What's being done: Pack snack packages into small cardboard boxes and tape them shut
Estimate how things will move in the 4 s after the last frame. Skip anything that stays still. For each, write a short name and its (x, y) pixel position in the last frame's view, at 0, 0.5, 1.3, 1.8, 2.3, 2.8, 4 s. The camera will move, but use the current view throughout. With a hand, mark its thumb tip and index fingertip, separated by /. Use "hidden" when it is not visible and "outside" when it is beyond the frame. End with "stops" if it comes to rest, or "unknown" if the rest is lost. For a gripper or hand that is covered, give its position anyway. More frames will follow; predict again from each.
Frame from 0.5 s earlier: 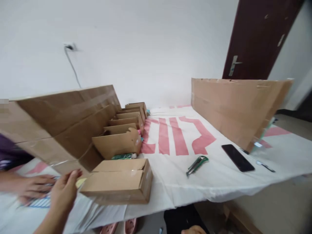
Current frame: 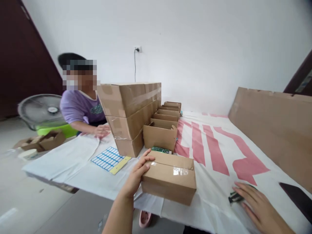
green utility knife: (241, 196) (213, 156) (175, 155) (201, 158) (216, 166) (221, 195) (208, 190)
left hand: (149, 164)/(154, 160) (149, 165)/(155, 153) (150, 166)/(155, 154) (150, 166)/(155, 155) (150, 165)/(155, 154) (151, 164)/(155, 153) (150, 164)/(153, 151)
right hand: (246, 208)/(233, 195) (207, 157)/(200, 149) (178, 160)/(169, 156) (201, 163)/(189, 161) (225, 166)/(207, 162) (224, 196)/(211, 186) (191, 161)/(186, 160)

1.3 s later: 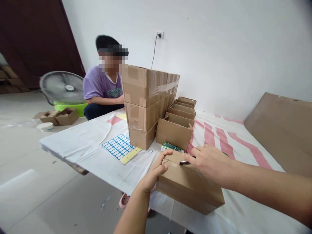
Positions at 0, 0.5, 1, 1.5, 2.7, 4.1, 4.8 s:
green utility knife: (197, 159) (230, 169) (245, 182) (240, 213) (254, 219) stops
left hand: (167, 166)/(172, 153) (167, 165)/(171, 153) (167, 164)/(171, 153) (168, 164)/(171, 151) (168, 164)/(170, 148) (168, 191)/(177, 195) (168, 194)/(178, 191)
right hand: (199, 165)/(188, 158) (227, 175)/(212, 169) (254, 183)/(230, 173) (242, 214)/(226, 197) (215, 170)/(208, 166) (209, 194)/(199, 183) (223, 198)/(213, 166)

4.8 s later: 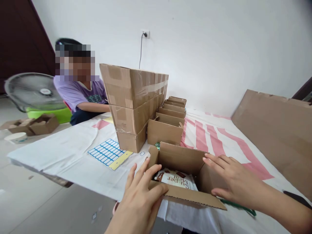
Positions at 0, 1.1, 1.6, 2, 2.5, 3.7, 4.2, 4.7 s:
small brown cardboard box: (183, 179) (181, 179) (184, 181) (184, 176) (174, 167) (210, 163) stops
white snack package: (176, 180) (171, 169) (172, 171) (174, 165) (173, 158) (194, 108) (185, 112) (235, 125)
left hand: (159, 194)/(169, 190) (159, 189)/(170, 191) (161, 185)/(172, 183) (159, 181)/(168, 182) (148, 170)/(156, 170) (189, 112)/(182, 106) (179, 106)/(178, 107) (207, 131)/(202, 118)
right hand: (213, 190)/(203, 161) (186, 181)/(167, 173) (180, 182)/(173, 169) (189, 170)/(186, 164) (185, 156)/(185, 157) (199, 108)/(201, 101) (186, 115)/(185, 115) (221, 139)/(213, 129)

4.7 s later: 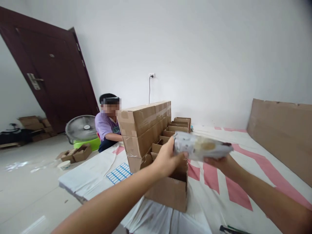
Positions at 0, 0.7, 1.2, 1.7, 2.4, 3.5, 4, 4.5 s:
small brown cardboard box: (167, 185) (167, 185) (167, 185) (159, 174) (161, 170) (165, 162) (166, 160) (167, 157)
white snack package: (201, 147) (171, 213) (159, 199) (159, 196) (162, 186) (166, 177) (166, 174) (166, 172)
left hand: (187, 153)/(184, 141) (159, 217)/(156, 204) (148, 201)/(147, 189) (147, 201)/(147, 189) (149, 197)/(148, 185) (157, 182)/(154, 175) (157, 178)/(154, 171) (154, 177)/(152, 171)
right hand: (203, 159)/(199, 149) outside/(185, 199) (184, 205)/(180, 190) (175, 165)/(184, 151) (177, 163)/(184, 153) (184, 157)/(185, 156) unknown

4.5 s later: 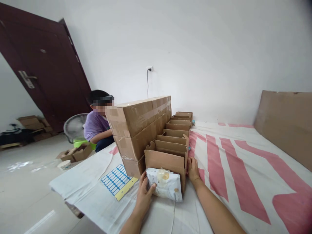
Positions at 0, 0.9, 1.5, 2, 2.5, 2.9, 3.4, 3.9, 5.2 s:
green utility knife: outside outside outside outside outside outside outside outside (205, 210)
small brown cardboard box: hidden (101, 136) (101, 136) (95, 215) (142, 227) (170, 226) (174, 213) (178, 215) (178, 218)
left hand: (153, 182)/(151, 175) (148, 184)/(144, 176) (148, 195)/(144, 184) (92, 192)/(96, 183) (146, 204)/(145, 191) (176, 213)/(172, 199) (160, 199)/(163, 189) (156, 200)/(159, 189) (150, 203)/(154, 179)

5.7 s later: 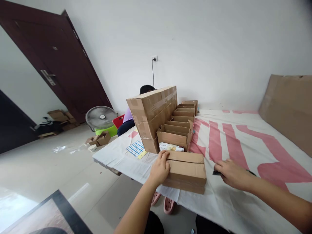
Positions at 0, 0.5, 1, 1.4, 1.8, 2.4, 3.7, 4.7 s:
green utility knife: (234, 174) (222, 189) stops
left hand: (166, 161)/(170, 154) (166, 162)/(170, 153) (165, 163)/(170, 153) (166, 163)/(170, 153) (166, 162)/(170, 154) (168, 159)/(169, 153) (158, 172)/(165, 173) (161, 177)/(162, 176)
right hand: (224, 172)/(217, 173) (204, 158)/(201, 159) (174, 158)/(168, 159) (175, 155)/(174, 157) (185, 150)/(183, 153) (283, 214)/(277, 217) (217, 176)/(209, 173) (202, 176)/(196, 171)

